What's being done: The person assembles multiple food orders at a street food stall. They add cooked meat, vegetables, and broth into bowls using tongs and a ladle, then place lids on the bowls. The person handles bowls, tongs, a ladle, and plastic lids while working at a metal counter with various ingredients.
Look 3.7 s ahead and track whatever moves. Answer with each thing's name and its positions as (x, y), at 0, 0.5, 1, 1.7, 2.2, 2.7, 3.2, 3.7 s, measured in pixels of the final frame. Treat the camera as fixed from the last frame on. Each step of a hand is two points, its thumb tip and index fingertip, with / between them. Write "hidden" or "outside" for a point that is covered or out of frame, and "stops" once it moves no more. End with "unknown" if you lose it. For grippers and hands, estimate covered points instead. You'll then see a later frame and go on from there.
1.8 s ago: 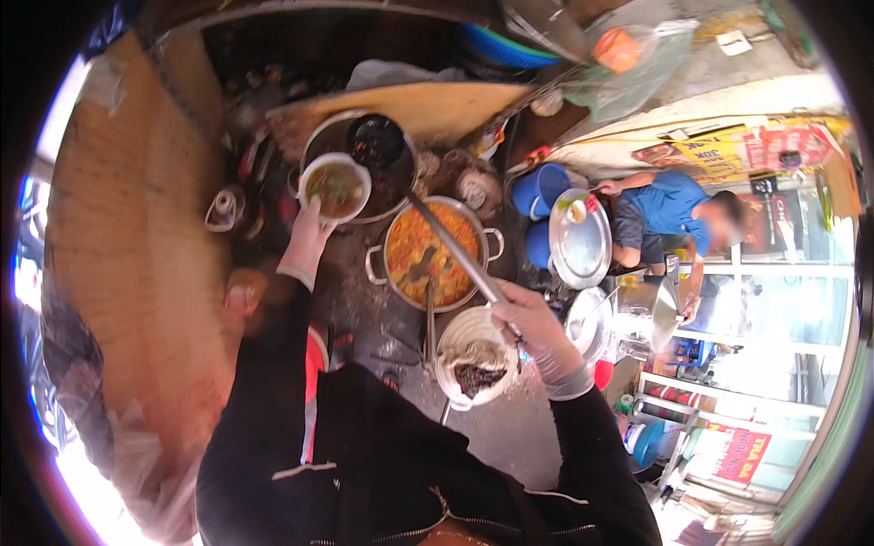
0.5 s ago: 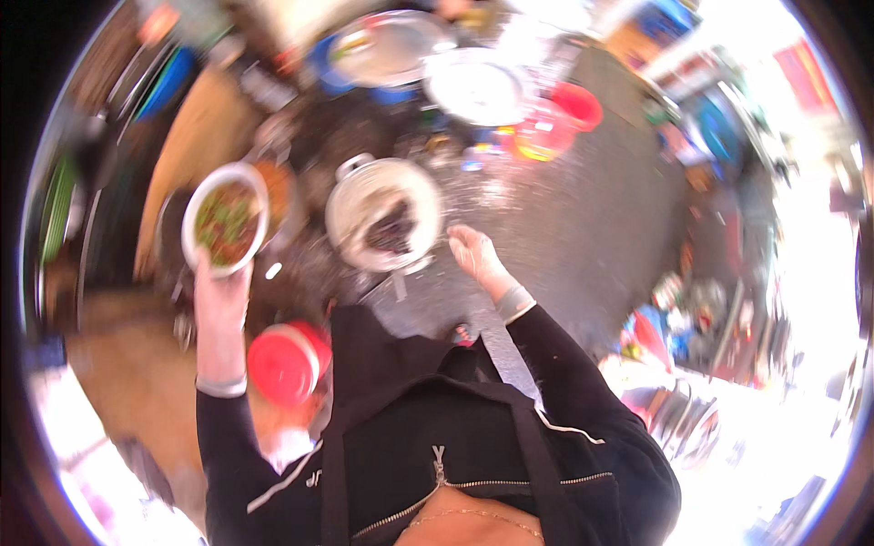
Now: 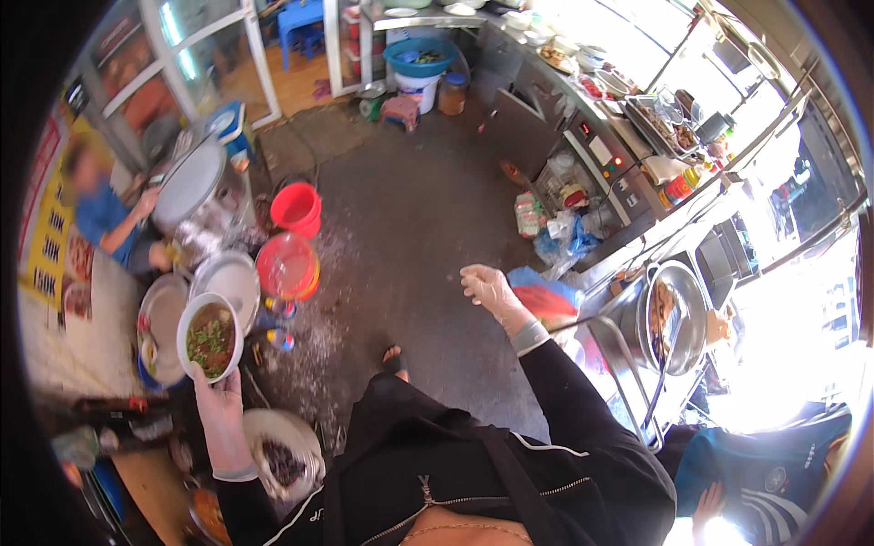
white bowl of soup with herbs: (210, 337) (386, 44) (438, 2) outside (437, 3) outside stops
left hand: (192, 362)/(203, 354) (340, 90)/(346, 97) (409, 28)/(411, 31) (418, 16)/(420, 18) (411, 13)/(410, 15) (459, 30)/(458, 34) (508, 18)/(507, 22) (521, 36)/(521, 39)
right hand: (469, 280)/(462, 275) (541, 197)/(537, 198) (531, 84)/(530, 87) (548, 57)/(550, 59) (559, 66)/(561, 67) (570, 76)/(572, 76) (554, 80)/(553, 82) (556, 78)/(555, 81)

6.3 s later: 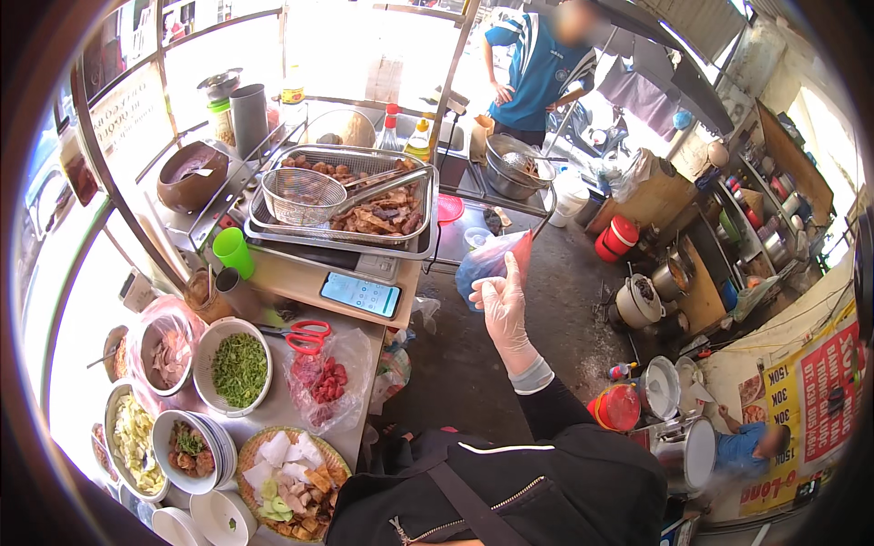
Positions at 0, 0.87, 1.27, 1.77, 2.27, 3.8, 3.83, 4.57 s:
left hand: (70, 376)/(59, 365) (89, 327)/(73, 306) unknown
right hand: (483, 284)/(508, 254) (457, 284)/(464, 254) (360, 268)/(359, 233) (331, 308)/(325, 282) (409, 328)/(409, 289) (229, 530)/(219, 539) (235, 545)/outside outside

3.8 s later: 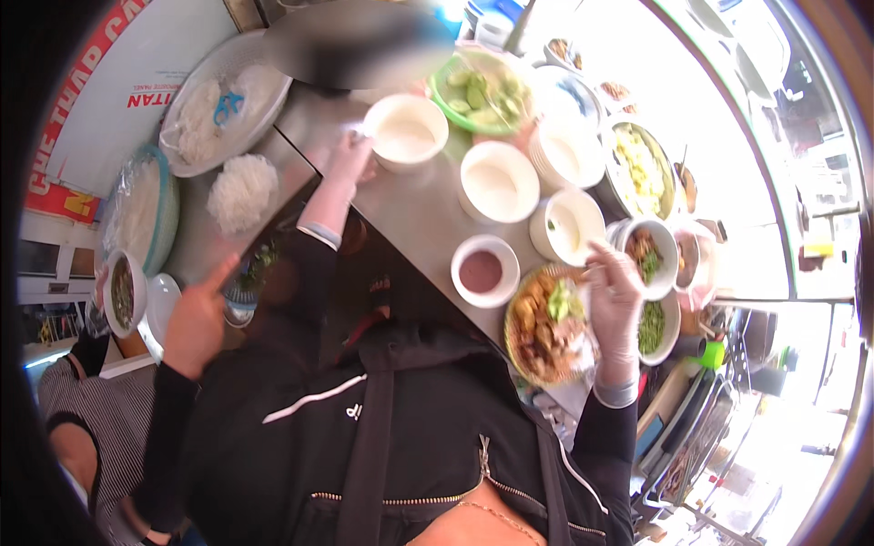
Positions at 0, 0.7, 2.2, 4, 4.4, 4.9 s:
large white paper bowl: (406, 131) (378, 128) (396, 138) (528, 258) (526, 240) (518, 203)
left hand: (374, 136)/(363, 135) (355, 156)/(365, 149) (360, 139)/(366, 139) (511, 224)/(498, 215) (507, 208)/(492, 197) (500, 185)/(485, 177)
right hand: (600, 265)/(596, 242) (522, 230)/(521, 226) (439, 192)/(482, 137) outside outside outside

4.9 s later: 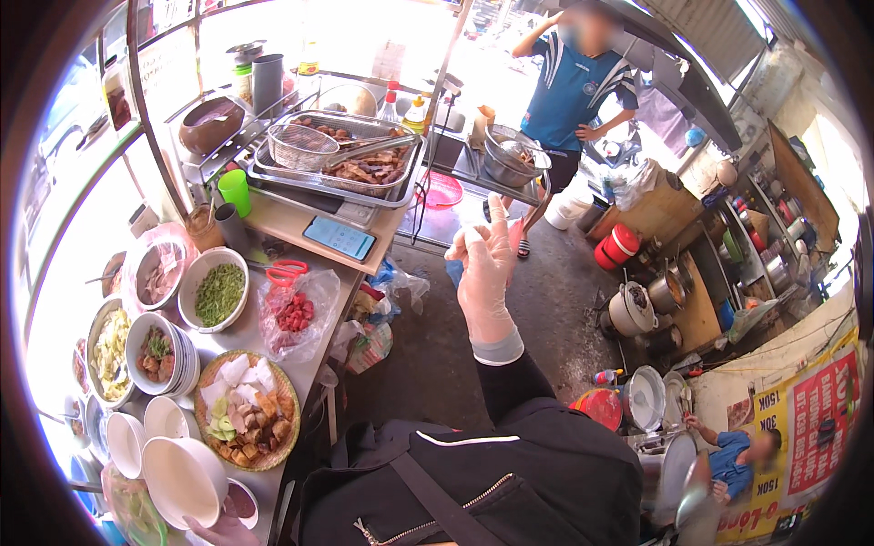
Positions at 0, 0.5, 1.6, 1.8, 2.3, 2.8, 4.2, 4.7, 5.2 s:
large white paper bowl: (184, 482) outside outside outside outside (257, 429) (208, 393) (238, 358) (256, 327)
round wire strainer: (303, 146) (303, 146) (303, 146) (303, 146) (303, 146) (303, 146) (332, 102) (385, 51) (383, 53)
left hand: (182, 505)/(188, 500) outside outside outside outside (274, 439)/(226, 447) (200, 405)/(186, 413) (253, 369)/(210, 378) (231, 346)/(223, 339)
right hand: (466, 230)/(487, 195) (180, 261)/(169, 254) unknown

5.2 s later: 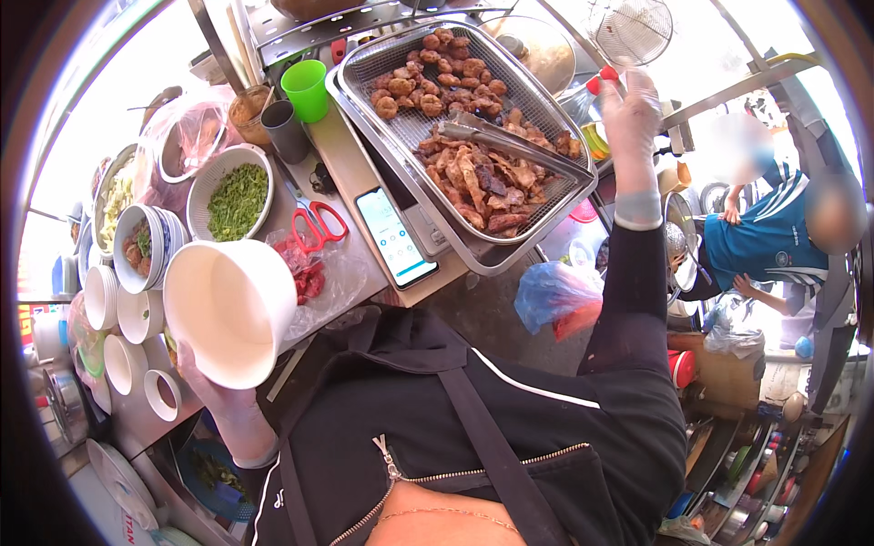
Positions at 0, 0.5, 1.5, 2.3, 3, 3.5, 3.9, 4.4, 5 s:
large white paper bowl: (228, 311) (343, 265) (138, 390) (134, 337) (124, 320) (123, 322) (117, 320) (107, 299) (108, 302)
metal tongs: (516, 145) (499, 127) hidden hidden hidden hidden hidden hidden hidden
left hand: (184, 340)/(191, 301) (267, 261)/(299, 232) (124, 427)/(126, 390) (113, 373)/(123, 341) (108, 359)/(117, 333) (108, 362)/(116, 335) (103, 359)/(113, 333) (96, 335)/(108, 317) (99, 336)/(110, 320)
right hand: (591, 89)/(604, 71) (545, 143)/(539, 125) (151, 190)/(153, 179) (152, 180)/(153, 183) (151, 197)/(153, 200) (150, 180)/(153, 183) (144, 200)/(149, 201) (145, 192)/(148, 194) (141, 210)/(143, 212)

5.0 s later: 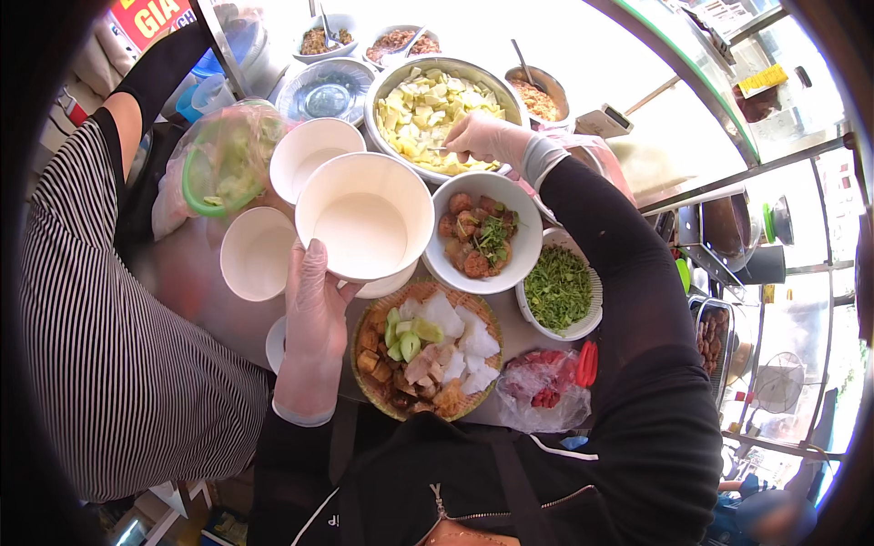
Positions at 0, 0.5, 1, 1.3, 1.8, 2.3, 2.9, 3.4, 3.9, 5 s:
large white paper bowl: (365, 216) (376, 192) (361, 242) (362, 245) (370, 211) (361, 189) (514, 360) (623, 430) (647, 443) (669, 444)
metal tongs: hidden hidden hidden hidden hidden hidden (697, 400) (706, 435) (697, 433) (719, 437)
metal serving spoon: (437, 149) (436, 127) (442, 120) (437, 137) (446, 112) (474, 121) hidden hidden hidden hidden
left hand: (313, 239)/(325, 221) (322, 207)/(337, 196) (304, 267)/(317, 240) (301, 273)/(318, 245) (316, 230)/(334, 216) (305, 212)/(321, 197) (482, 368)/(488, 332) (625, 429)/(616, 404) (654, 435)/(642, 410) (678, 433)/(666, 413)
right hand: (449, 152)/(442, 152) (475, 132)/(463, 130) (467, 118)/(460, 119) (450, 138)/(445, 140) (479, 118)/(470, 120) (503, 123)/(491, 123) (702, 411)/(712, 392) (710, 458)/(714, 445) (704, 457)/(704, 449) (720, 463)/(728, 448)

